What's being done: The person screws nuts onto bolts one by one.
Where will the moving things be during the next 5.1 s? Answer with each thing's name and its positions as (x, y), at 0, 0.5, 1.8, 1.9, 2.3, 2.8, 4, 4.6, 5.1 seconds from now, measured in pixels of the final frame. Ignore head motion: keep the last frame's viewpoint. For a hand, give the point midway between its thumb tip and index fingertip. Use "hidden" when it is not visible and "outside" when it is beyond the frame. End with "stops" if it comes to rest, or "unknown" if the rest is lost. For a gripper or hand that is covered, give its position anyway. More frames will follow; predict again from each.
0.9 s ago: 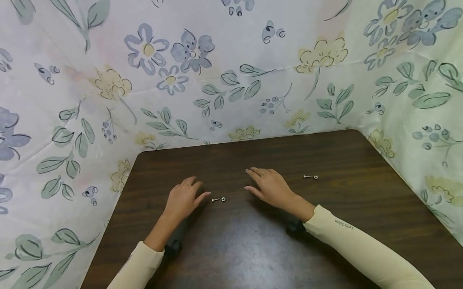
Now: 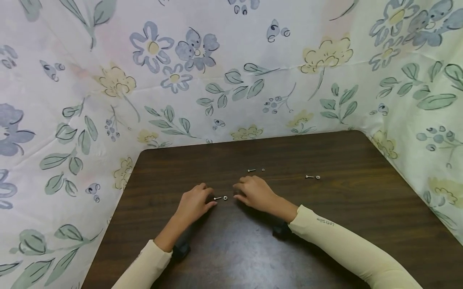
small silver bolt: (218, 198) (218, 198) (212, 194) (212, 194) (214, 196) (214, 194) (235, 182) (242, 177) (243, 175)
small silver hex nut: (225, 197) (225, 197) (225, 199) (225, 198) hidden hidden (247, 178) stops
left hand: (214, 201) (214, 201) (208, 199) (209, 198) (211, 199) (211, 197) (230, 182) (238, 178) (240, 176)
right hand: (233, 194) (231, 197) (226, 202) (226, 202) (230, 202) (225, 197) (246, 180) (247, 179) (247, 176)

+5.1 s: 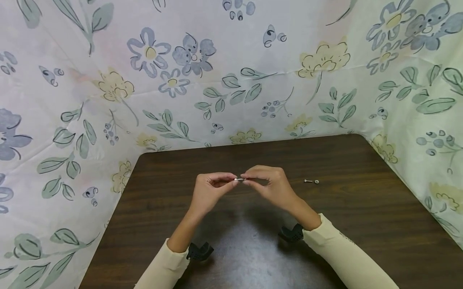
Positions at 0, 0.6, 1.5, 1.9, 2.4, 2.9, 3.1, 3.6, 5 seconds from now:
small silver bolt: (239, 179) (240, 175) (242, 173) (243, 173) (247, 174) stops
small silver hex nut: (244, 179) (245, 175) (247, 173) (248, 172) (251, 174) (252, 172) (249, 172) (252, 174) (251, 175)
left hand: (236, 181) (235, 176) (238, 176) (239, 175) stops
right hand: (243, 180) (244, 178) (246, 175) (246, 175) (252, 176) (253, 170) (250, 173) (248, 177) (248, 179)

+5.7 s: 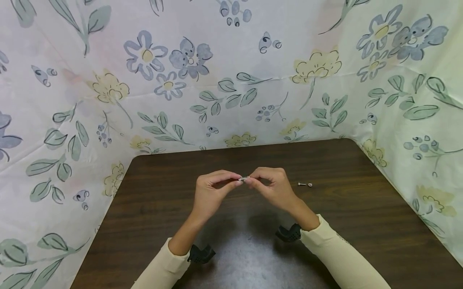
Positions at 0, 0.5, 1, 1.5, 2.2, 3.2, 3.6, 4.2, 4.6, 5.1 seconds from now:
right hand: (246, 184) (246, 177) (245, 180) (246, 182) (251, 176) (247, 183) (249, 186) (247, 178) (248, 182) (246, 184)

